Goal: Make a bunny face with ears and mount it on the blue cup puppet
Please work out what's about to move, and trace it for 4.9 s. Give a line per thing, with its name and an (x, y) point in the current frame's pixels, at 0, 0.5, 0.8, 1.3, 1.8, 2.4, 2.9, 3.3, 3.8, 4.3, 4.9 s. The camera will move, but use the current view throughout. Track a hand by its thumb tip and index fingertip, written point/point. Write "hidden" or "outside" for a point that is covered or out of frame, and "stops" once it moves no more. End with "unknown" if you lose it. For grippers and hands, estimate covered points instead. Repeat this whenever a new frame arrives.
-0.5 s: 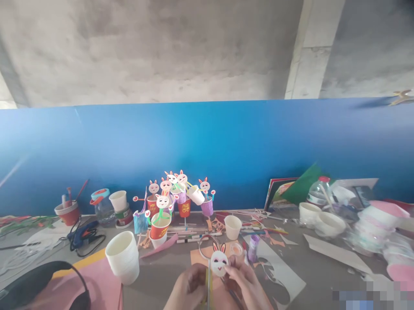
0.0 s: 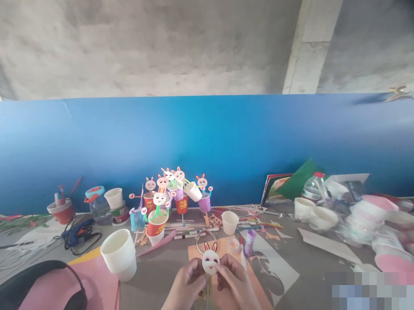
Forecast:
blue cup puppet with straws: (206, 304) (206, 307) (206, 308) (208, 309) (208, 308) (208, 307) (207, 309) (208, 309) stops
right hand: (216, 261)/(222, 279) (216, 263)/(219, 274) (213, 267)/(216, 276) (212, 267)/(218, 278) (209, 269)/(217, 278) (212, 268)/(213, 277) (210, 268)/(214, 279) (208, 271)/(214, 280) (210, 272)/(210, 277) (212, 271)/(212, 277) (213, 269)/(213, 277)

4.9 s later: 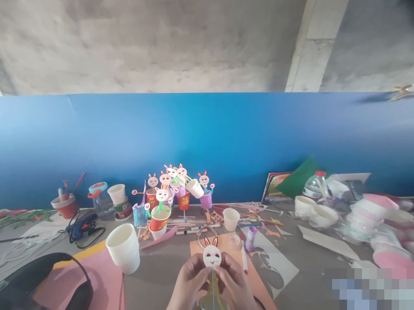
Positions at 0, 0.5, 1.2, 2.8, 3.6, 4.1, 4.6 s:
paper bunny face with ears: (212, 257) (217, 248) (216, 292) stops
blue cup puppet with straws: (212, 303) (195, 295) (186, 287) (197, 296) (189, 288) outside outside
purple glue stick: (250, 240) (250, 240) (250, 240) (310, 242) (246, 263) (236, 290) (229, 303)
purple glue stick cap: (252, 231) (252, 231) (252, 231) (181, 293) (182, 258) (177, 270) (177, 270)
left hand: (214, 266)/(213, 266) (198, 259)/(196, 258) (184, 246)/(186, 250) (185, 268)/(187, 271) (188, 255)/(185, 257) (209, 282)/(206, 286) (212, 282)/(208, 286)
right hand: (215, 263)/(215, 271) (219, 255)/(225, 267) (222, 287)/(230, 297) (276, 237)/(280, 261) (238, 261)/(241, 270) (219, 286)/(219, 278) (216, 291)/(208, 281)

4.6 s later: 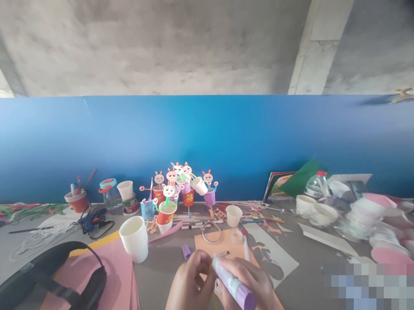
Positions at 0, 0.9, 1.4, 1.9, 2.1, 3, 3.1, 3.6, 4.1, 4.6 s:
blue cup puppet with straws: (213, 302) (212, 303) (211, 303) (210, 301) (204, 297) (197, 291) stops
purple glue stick: (234, 283) (230, 282) (228, 281) (229, 280) (235, 265) (210, 240) (211, 245) (229, 258) (231, 265) (234, 265)
purple glue stick cap: (186, 251) (186, 251) (186, 251) (186, 251) (186, 251) (197, 253) (196, 258) (200, 261) (208, 265) (219, 271)
left hand: (217, 268)/(213, 272) (214, 264)/(213, 271) (215, 265)/(212, 268) (214, 265)/(210, 268) (206, 260)/(200, 260) (192, 247)/(192, 242) (198, 254)/(199, 245) (206, 260)/(205, 258) (202, 255)/(210, 264) (206, 262)/(214, 264)
right hand: (221, 275)/(215, 266) (226, 275)/(217, 264) (226, 276)/(217, 264) (225, 272)/(217, 264) (228, 263)/(223, 249) (210, 251)/(200, 233) (209, 254)/(201, 237) (228, 254)/(219, 246) (223, 258)/(215, 257) (223, 255)/(216, 263)

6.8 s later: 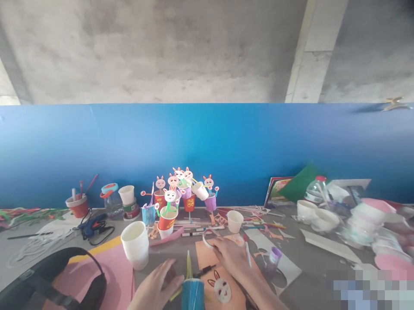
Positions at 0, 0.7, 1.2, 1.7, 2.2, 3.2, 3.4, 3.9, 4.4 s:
blue cup puppet with straws: (193, 294) (193, 294) (193, 294) (193, 294) (193, 294) (214, 300) (211, 309) outside outside
thin white tape roll: (212, 238) (211, 252) (207, 254) (206, 250) (202, 248) (168, 255) stops
small piece of white tape: hidden hidden hidden hidden (222, 262) hidden hidden (218, 271) (216, 267)
left hand: (177, 274)/(177, 263) (210, 264)/(217, 266) (212, 268)/(220, 274) (208, 264)/(216, 269) (196, 250)/(202, 255) (204, 272)/(203, 284) (209, 271)/(208, 276) (218, 273)/(219, 281) (217, 274)/(218, 283)
right hand: (214, 247)/(209, 249) (220, 263)/(216, 259) (220, 262)/(221, 265) (219, 262)/(222, 272) (232, 264)/(232, 269) (225, 306)/(219, 259) outside/(212, 267) (225, 269)/(227, 280) (221, 263)/(224, 271)

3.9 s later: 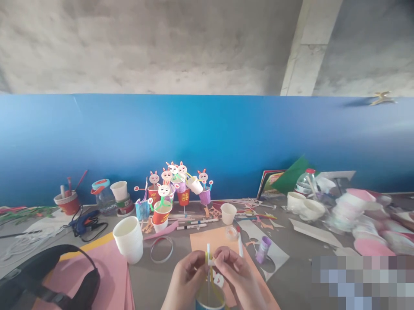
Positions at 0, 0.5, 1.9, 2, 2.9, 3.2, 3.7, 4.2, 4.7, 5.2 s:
blue cup puppet with straws: (210, 301) (210, 302) (210, 297) (210, 298) (214, 298) (213, 299) (195, 297) (191, 298) (191, 295) (207, 296)
small piece of white tape: (211, 261) (209, 258) (210, 254) (210, 254) (215, 267) (214, 267) (194, 247) (190, 251) (188, 248) (204, 251)
left hand: (211, 263)/(212, 270) (210, 263)/(211, 272) (208, 257)/(212, 271) (206, 257)/(212, 269) (210, 276)/(213, 275) (208, 273)/(212, 281) (195, 255)/(195, 262) (193, 254)/(192, 266) (194, 253)/(192, 264) (209, 265)/(209, 259)
right hand: (217, 259)/(220, 269) (213, 254)/(216, 261) (215, 259)/(216, 263) (215, 260)/(217, 262) (222, 282)/(209, 263) (222, 281)/(217, 275) (210, 247)/(205, 254) (217, 274)/(213, 276) (226, 284)/(218, 276) (211, 264)/(210, 271)

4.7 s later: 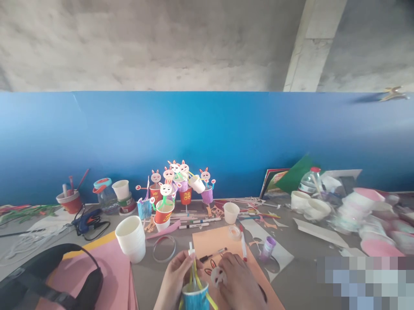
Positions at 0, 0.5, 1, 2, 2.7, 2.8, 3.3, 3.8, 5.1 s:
paper bunny face with ears: (218, 276) hidden hidden hidden (220, 278) (220, 278) (219, 277) (223, 263) (213, 246)
blue cup puppet with straws: (195, 298) (213, 300) (217, 302) (217, 302) (213, 305) (209, 304) (200, 301) (206, 305) (214, 303)
small piece of white tape: (191, 248) (208, 251) (215, 255) (216, 253) (218, 257) (226, 254) hidden hidden hidden
left hand: (197, 253)/(196, 263) (213, 265)/(213, 260) (211, 275)/(215, 259) (209, 275)/(214, 257) (211, 271)/(218, 264) (205, 268)/(212, 263) (201, 262)/(202, 263) (207, 264)/(208, 262) (216, 261)/(215, 259)
right hand: (230, 283)/(221, 276) (215, 265)/(214, 272) (220, 265)/(220, 275) (223, 262)/(222, 274) (225, 261)/(227, 273) (231, 257)/(235, 268) (233, 284)/(221, 275) (225, 265)/(224, 260) (216, 247)/(219, 251)

